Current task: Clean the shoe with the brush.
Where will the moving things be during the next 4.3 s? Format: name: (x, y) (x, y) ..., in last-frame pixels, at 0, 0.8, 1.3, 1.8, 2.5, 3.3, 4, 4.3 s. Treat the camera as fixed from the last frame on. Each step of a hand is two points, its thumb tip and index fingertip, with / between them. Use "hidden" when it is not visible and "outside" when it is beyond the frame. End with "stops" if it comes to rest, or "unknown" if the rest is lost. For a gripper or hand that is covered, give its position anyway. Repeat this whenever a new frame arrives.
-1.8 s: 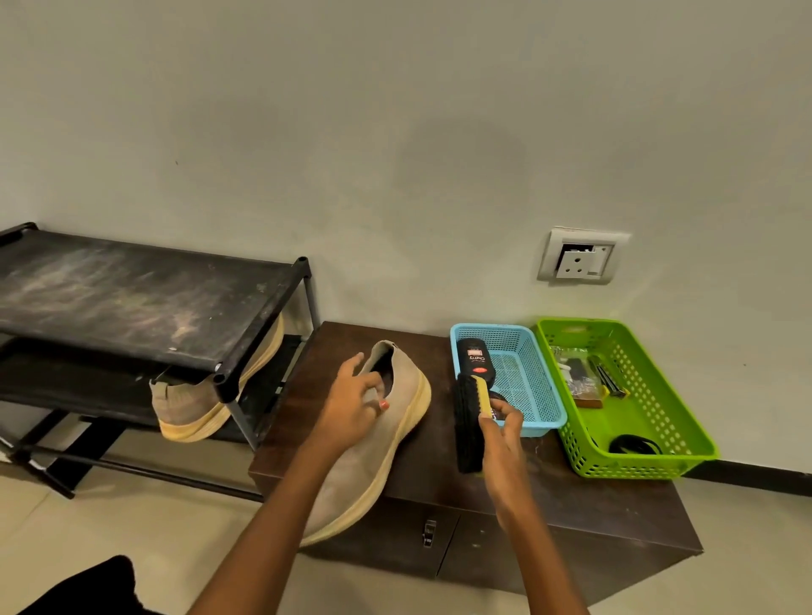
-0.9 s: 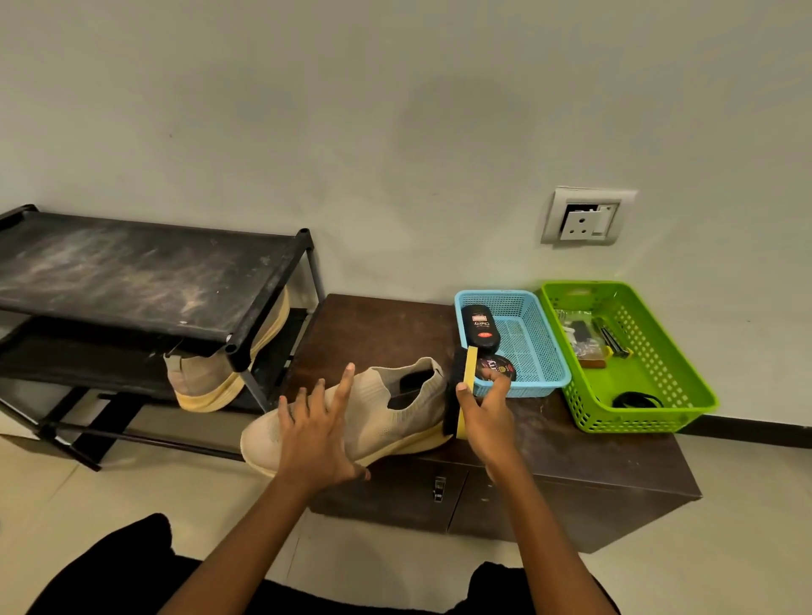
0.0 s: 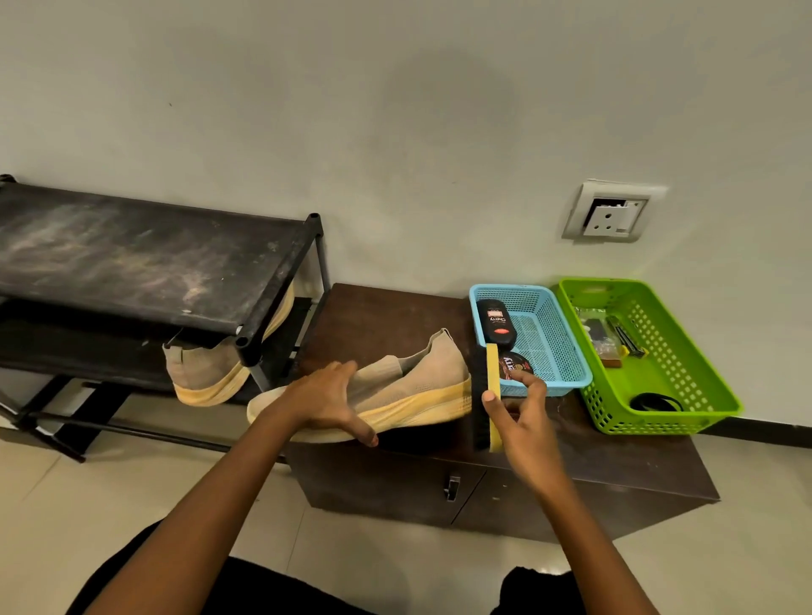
beige slip-on shoe: (368, 399) (364, 412) (364, 416) (364, 413) (361, 402) (353, 398) (341, 409) (333, 408)
yellow shoe brush with black bristles: (487, 397) (448, 409) (408, 425) (499, 416) (539, 383) (426, 398) (477, 420) (480, 432)
left hand: (377, 438)/(359, 383) (374, 459)/(364, 395) (365, 461)/(362, 393) (356, 464)/(358, 393) (350, 414)/(371, 381) (352, 405)/(381, 390) (329, 417)/(358, 390) (316, 433)/(342, 389)
right hand: (487, 390)/(507, 368) (421, 432)/(433, 383) (400, 452)/(403, 402) (479, 409)/(497, 370) (526, 377)/(563, 343) (422, 409)/(425, 369) (475, 407)/(477, 395) (468, 413)/(464, 410)

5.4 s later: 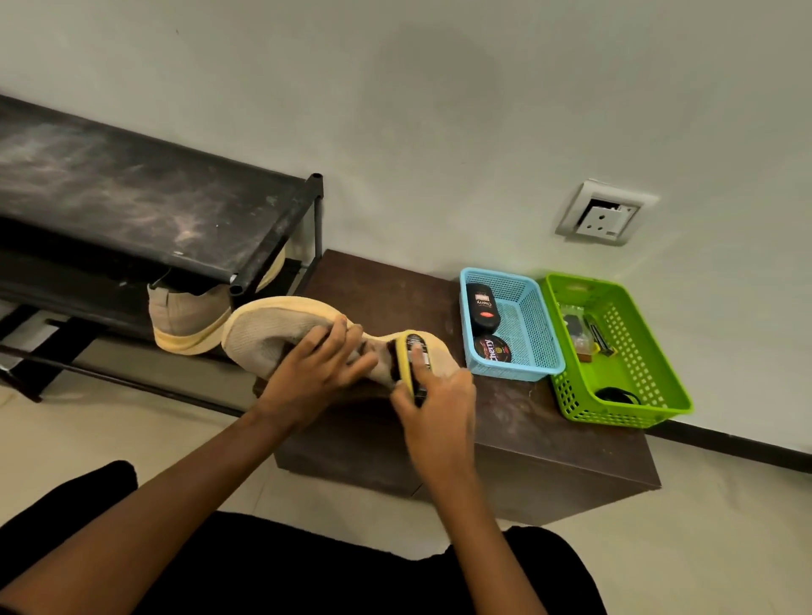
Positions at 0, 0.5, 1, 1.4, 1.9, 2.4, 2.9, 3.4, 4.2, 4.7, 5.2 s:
beige slip-on shoe: (343, 349) (346, 355) (359, 350) (349, 358) (353, 367) (343, 384) (343, 386) (345, 388) (349, 371) (445, 251) (410, 380)
yellow shoe brush with black bristles: (414, 370) (478, 380) (498, 361) (494, 367) (468, 339) (461, 368) (467, 373) (498, 383) (504, 378) (511, 371) (460, 359)
left hand: (333, 369)/(362, 341) (324, 379)/(360, 344) (369, 400)/(356, 327) (354, 419)/(355, 344) (366, 412)/(361, 336) (346, 363)/(342, 345) (385, 347)/(399, 333) (378, 349)/(387, 347) (435, 335)/(428, 328) (403, 253)/(423, 205) (356, 375)/(391, 363)
right hand: (401, 376)/(414, 340) (464, 375)/(476, 359) (499, 347)/(513, 331) (491, 351)/(498, 332) (468, 332)/(474, 310) (456, 356)/(473, 334) (468, 357)/(478, 342) (501, 369)/(511, 354) (508, 363)/(515, 347) (518, 357)/(530, 342) (460, 348)/(495, 325)

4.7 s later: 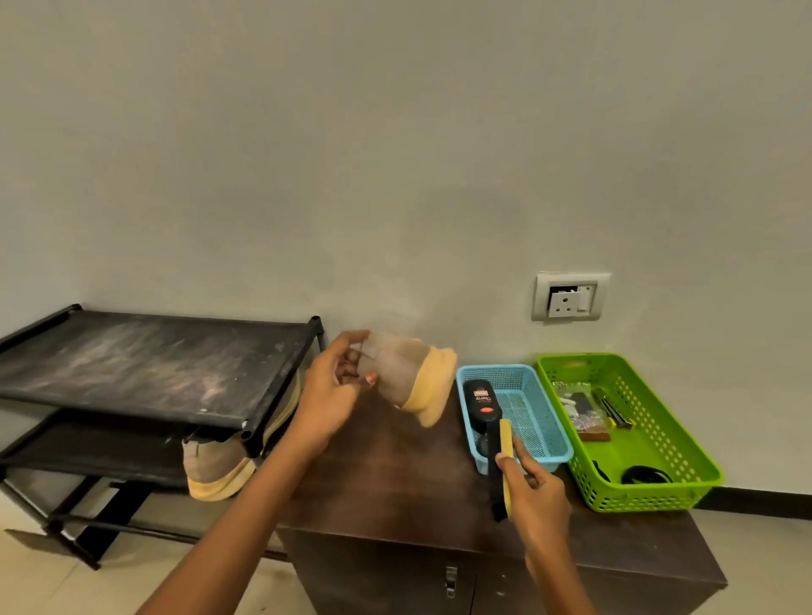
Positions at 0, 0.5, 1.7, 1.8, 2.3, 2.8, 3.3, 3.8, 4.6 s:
beige slip-on shoe: (403, 370) (400, 494) (335, 450) (332, 451) (324, 451) (328, 462) (318, 454) (342, 474) (349, 475)
yellow shoe brush with black bristles: (501, 468) (436, 467) (375, 458) (406, 447) (419, 451) (433, 467) (405, 476) (399, 481) (406, 486)
left hand: (370, 379)/(376, 338) (351, 497)/(377, 481) (365, 462)/(381, 460) (362, 462)/(374, 464) (360, 458)/(367, 452) (358, 472)/(366, 468) (353, 471)/(364, 471) (344, 518)/(356, 507) (348, 525)/(354, 513)
right hand: (502, 452)/(515, 434) (433, 455)/(462, 427) (368, 484)/(380, 429) (396, 471)/(408, 422) (404, 471)/(420, 423) (415, 466)/(430, 428) (392, 488)/(403, 447) (391, 494)/(397, 463) (391, 488)/(406, 459)

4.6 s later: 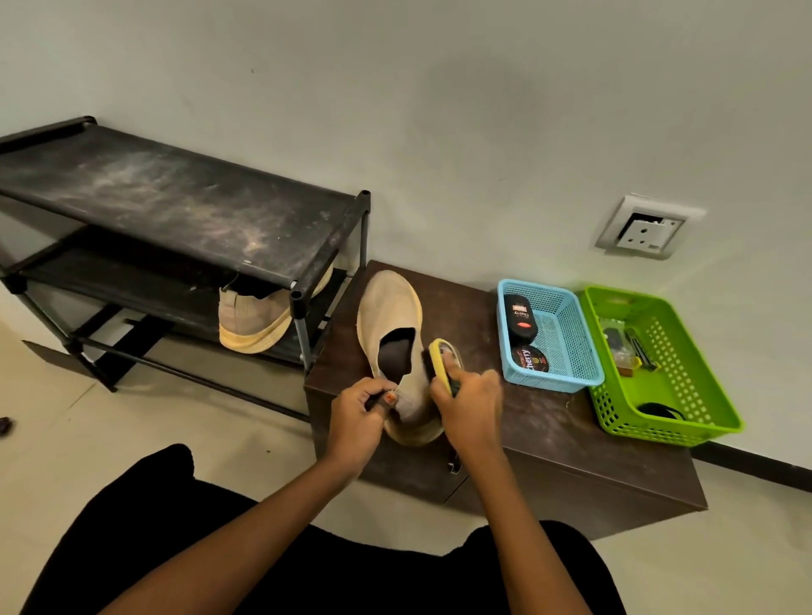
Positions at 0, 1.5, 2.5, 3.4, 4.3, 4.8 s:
beige slip-on shoe: (397, 355) (391, 343) (449, 415) (389, 411) (403, 385) (406, 391)
yellow shoe brush with black bristles: (447, 377) (446, 368) (477, 336) (427, 331) (439, 344) (427, 375)
left hand: (388, 398)/(400, 389) (404, 390)/(413, 377) (432, 306)/(446, 308) (375, 326)/(377, 320) (357, 311)/(354, 314) (382, 321)/(379, 321)
right hand: (434, 375)/(449, 353) (434, 362)/(441, 343) (462, 355)/(482, 300) (415, 337)/(432, 303) (427, 345)/(442, 314) (416, 374)/(429, 349)

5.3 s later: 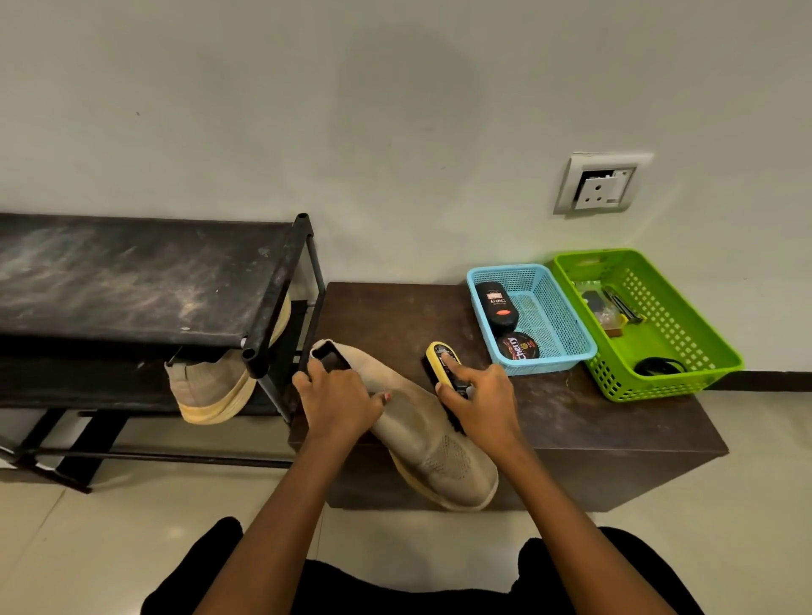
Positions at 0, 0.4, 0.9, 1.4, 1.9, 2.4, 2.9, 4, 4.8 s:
beige slip-on shoe: (406, 425) (412, 423) (414, 431) (408, 382) (386, 412) (362, 401) (359, 412) (364, 413) (383, 406)
yellow shoe brush with black bristles: (449, 378) (458, 371) (471, 372) (450, 359) (397, 402) (375, 388) (428, 371) (466, 398) (425, 386)
left hand: (387, 382)/(352, 390) (385, 359)/(387, 351) (394, 361)/(396, 363) (383, 355)/(381, 358) (381, 416)/(364, 399) (367, 414)/(333, 380) (365, 430)/(330, 393) (362, 421)/(332, 392) (373, 440)/(357, 406)
right hand: (438, 378)/(446, 349) (447, 369)/(456, 339) (459, 371)/(468, 339) (437, 361)/(445, 326) (387, 408)/(394, 367) (373, 401)/(376, 354) (417, 376)/(421, 346) (449, 401)/(459, 367) (419, 388)/(427, 344)

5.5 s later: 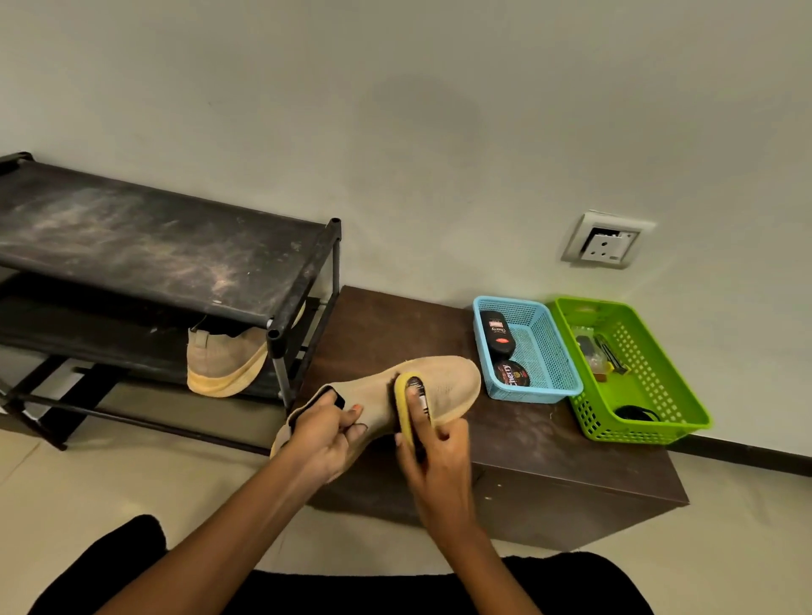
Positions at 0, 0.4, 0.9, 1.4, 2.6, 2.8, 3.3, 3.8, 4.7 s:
beige slip-on shoe: (378, 406) (371, 408) (388, 370) (395, 359) (398, 380) (391, 380) (389, 364) (244, 334) outside
yellow shoe brush with black bristles: (414, 412) (489, 390) (543, 380) (544, 341) (537, 361) stops
left hand: (354, 418)/(347, 386) (353, 419)/(345, 392) (375, 382)/(367, 364) (392, 363)/(379, 353) (374, 370)/(359, 374) (365, 381)/(359, 373) (360, 395)/(358, 394) (180, 379)/(196, 395) outside
right hand: (401, 432)/(417, 388) (471, 396)/(492, 360) (541, 367)/(535, 375) (533, 339)/(556, 341) (405, 366)/(425, 348) (410, 342)/(422, 337) (401, 329)/(407, 324) (239, 293)/(244, 288) outside

